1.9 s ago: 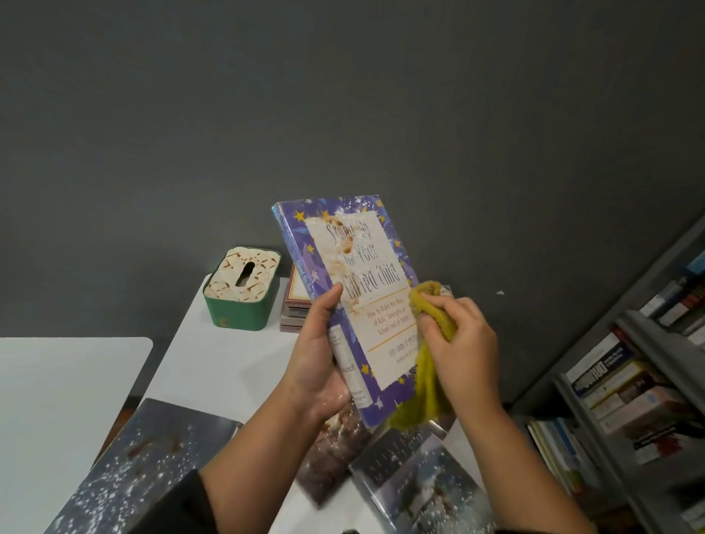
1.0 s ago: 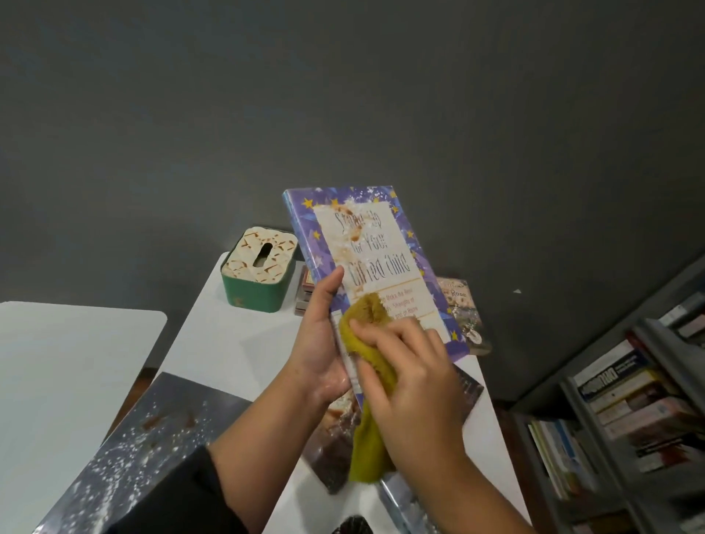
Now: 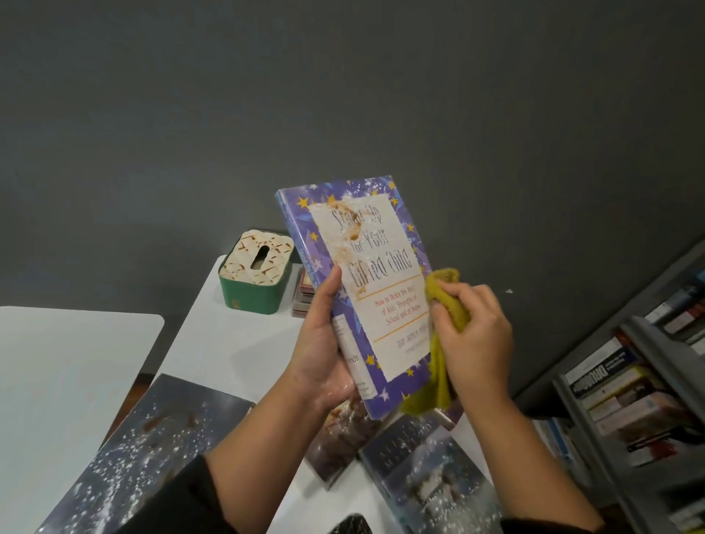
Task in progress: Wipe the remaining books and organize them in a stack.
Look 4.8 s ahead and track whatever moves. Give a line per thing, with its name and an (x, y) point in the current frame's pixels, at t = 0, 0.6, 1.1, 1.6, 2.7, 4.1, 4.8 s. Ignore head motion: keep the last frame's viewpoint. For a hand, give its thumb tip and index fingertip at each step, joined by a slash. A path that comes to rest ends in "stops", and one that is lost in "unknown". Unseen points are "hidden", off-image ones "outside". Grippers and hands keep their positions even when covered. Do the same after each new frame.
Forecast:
purple star-bordered book: (363, 292) (359, 292) (356, 288) (362, 298) (374, 304) (359, 308) (334, 289)
yellow-green cloth: (439, 344) (430, 342) (417, 343) (394, 356) (361, 375) (363, 363) (349, 334)
left hand: (340, 272)/(392, 268) (330, 272)/(385, 269) (325, 268)/(382, 268) (328, 274)/(387, 277) (342, 280)/(394, 290) (321, 284)/(377, 292) (304, 268)/(355, 273)
right hand: (434, 302)/(434, 281) (421, 301)/(422, 282) (410, 302)/(410, 282) (388, 319)/(383, 297) (346, 352)/(337, 324) (354, 337)/(342, 312) (340, 309)/(335, 291)

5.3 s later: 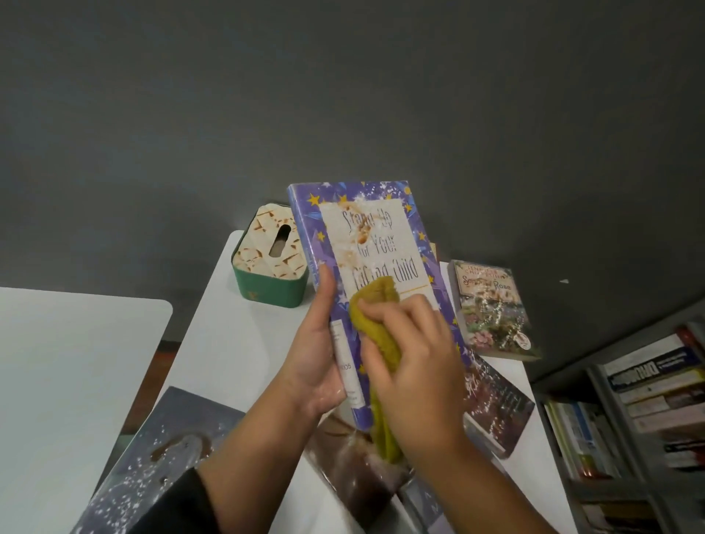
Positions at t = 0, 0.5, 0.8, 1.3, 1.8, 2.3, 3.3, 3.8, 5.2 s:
purple star-bordered book: (372, 293) (336, 276) (338, 290) (350, 297) (383, 323) (422, 364) (439, 363) (428, 362) (436, 387)
yellow-green cloth: (378, 352) (333, 335) (421, 321) (414, 347) (386, 426) (462, 464) (511, 383) (480, 401) (410, 445)
left hand: (327, 273)/(395, 275) (292, 261)/(357, 262) (303, 269)/(364, 267) (318, 270)/(380, 269) (332, 292)/(414, 295) (363, 323)/(458, 320) (379, 328)/(453, 312) (365, 328)/(440, 313) (385, 347)/(458, 323)
right hand: (369, 331)/(360, 303) (321, 316)/(311, 288) (411, 269)/(409, 251) (404, 295)/(401, 274) (364, 387)/(352, 349) (436, 409)/(437, 368) (506, 311)/(513, 282) (464, 311)/(470, 281) (389, 424)/(377, 373)

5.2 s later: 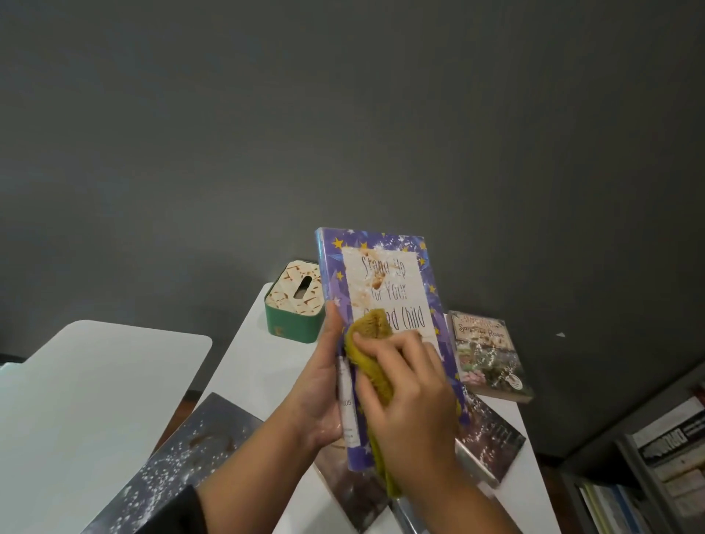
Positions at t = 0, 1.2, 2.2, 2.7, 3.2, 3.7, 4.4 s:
purple star-bordered book: (387, 339) (387, 362) (391, 378) (392, 376) (394, 375) (392, 381) (403, 381)
yellow-green cloth: (372, 380) (405, 391) (385, 405) (393, 395) (407, 391) (404, 378) (384, 367)
left hand: (350, 300)/(408, 311) (381, 399)/(395, 354) (384, 398)/(403, 350) (389, 397)/(404, 353) (386, 397)/(402, 358) (382, 402)/(395, 355) (389, 406)/(405, 361)
right hand: (359, 363)/(354, 336) (395, 343)/(380, 320) (365, 369)/(351, 341) (377, 360)/(369, 331) (388, 349)/(385, 318) (385, 340)/(381, 308) (372, 346)/(368, 315)

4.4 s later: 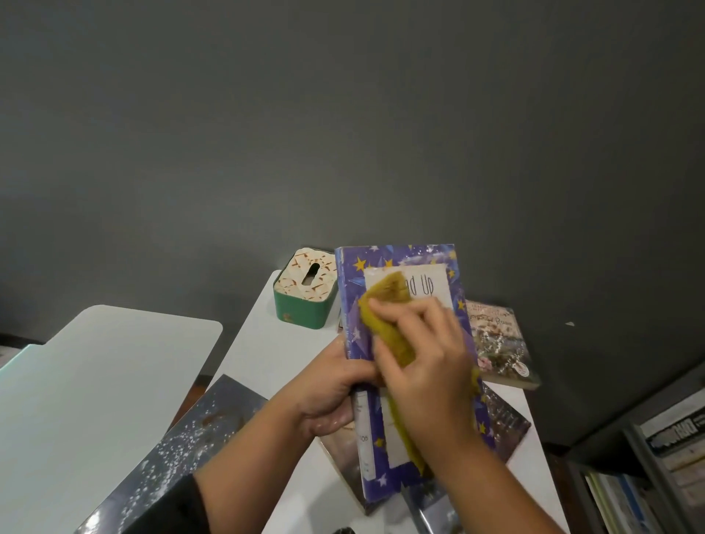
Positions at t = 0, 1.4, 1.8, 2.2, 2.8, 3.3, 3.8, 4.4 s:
purple star-bordered book: (410, 361) (399, 371) (410, 375) (408, 385) (402, 393) (404, 404) (398, 393) (354, 331)
yellow-green cloth: (391, 347) (442, 358) (382, 345) (454, 359) (438, 392) (412, 366) (433, 362) (379, 372)
left hand: (395, 385)/(412, 342) (380, 382)/(387, 344) (396, 385)/(402, 349) (389, 406)/(395, 360) (388, 406)/(392, 358) (395, 412)/(396, 358) (379, 398)/(385, 345) (337, 287)/(344, 266)
right hand: (379, 327)/(375, 297) (446, 273)/(448, 261) (369, 322)/(367, 291) (453, 263)/(454, 272) (431, 294)/(435, 299) (393, 265)/(403, 266) (436, 290)/(445, 266) (343, 383)/(378, 323)

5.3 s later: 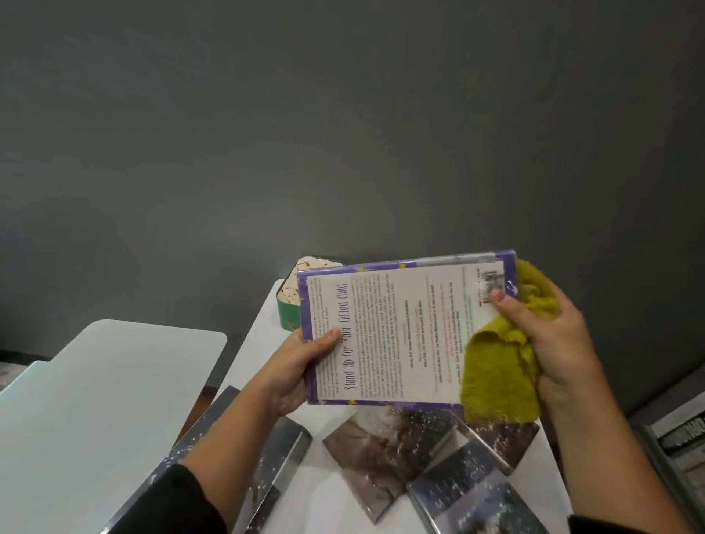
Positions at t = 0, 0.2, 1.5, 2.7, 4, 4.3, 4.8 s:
purple star-bordered book: (408, 333) (419, 332) (479, 371) (495, 344) hidden hidden hidden
yellow-green cloth: (506, 355) (506, 331) (503, 412) (542, 432) hidden hidden hidden
left hand: (348, 331)/(351, 323) (368, 345)/(373, 316) (430, 398)/(439, 372) (351, 343)/(345, 333) unknown
right hand: (490, 298)/(500, 274) (501, 282)/(526, 248) (552, 349)/(525, 341) (568, 381)/(516, 375) unknown

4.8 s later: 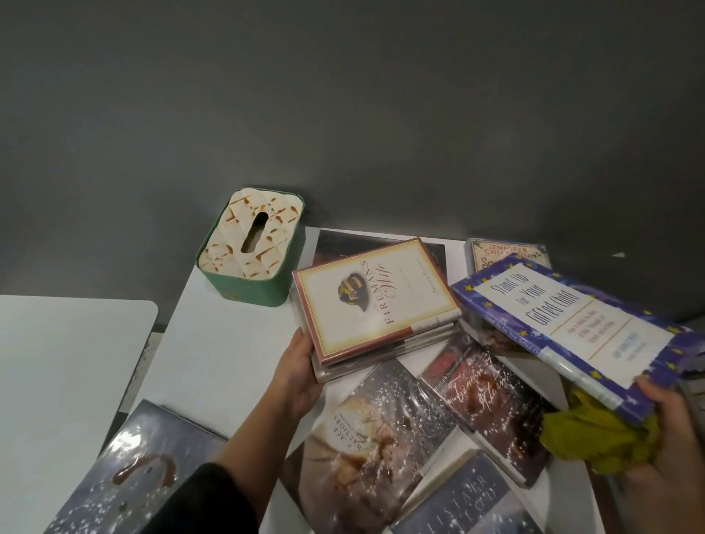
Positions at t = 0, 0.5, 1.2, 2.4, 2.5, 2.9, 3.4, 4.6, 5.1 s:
purple star-bordered book: hidden hidden (390, 282) (386, 314) (386, 314) (386, 314) (378, 311) stops
yellow-green cloth: hidden hidden (476, 317) (475, 353) (472, 356) (468, 358) (463, 350) (461, 339) (458, 342)
stack of books with The Fireman's Wife cover: hidden hidden (323, 189) (405, 258) (402, 261) (400, 258) (390, 254) stops

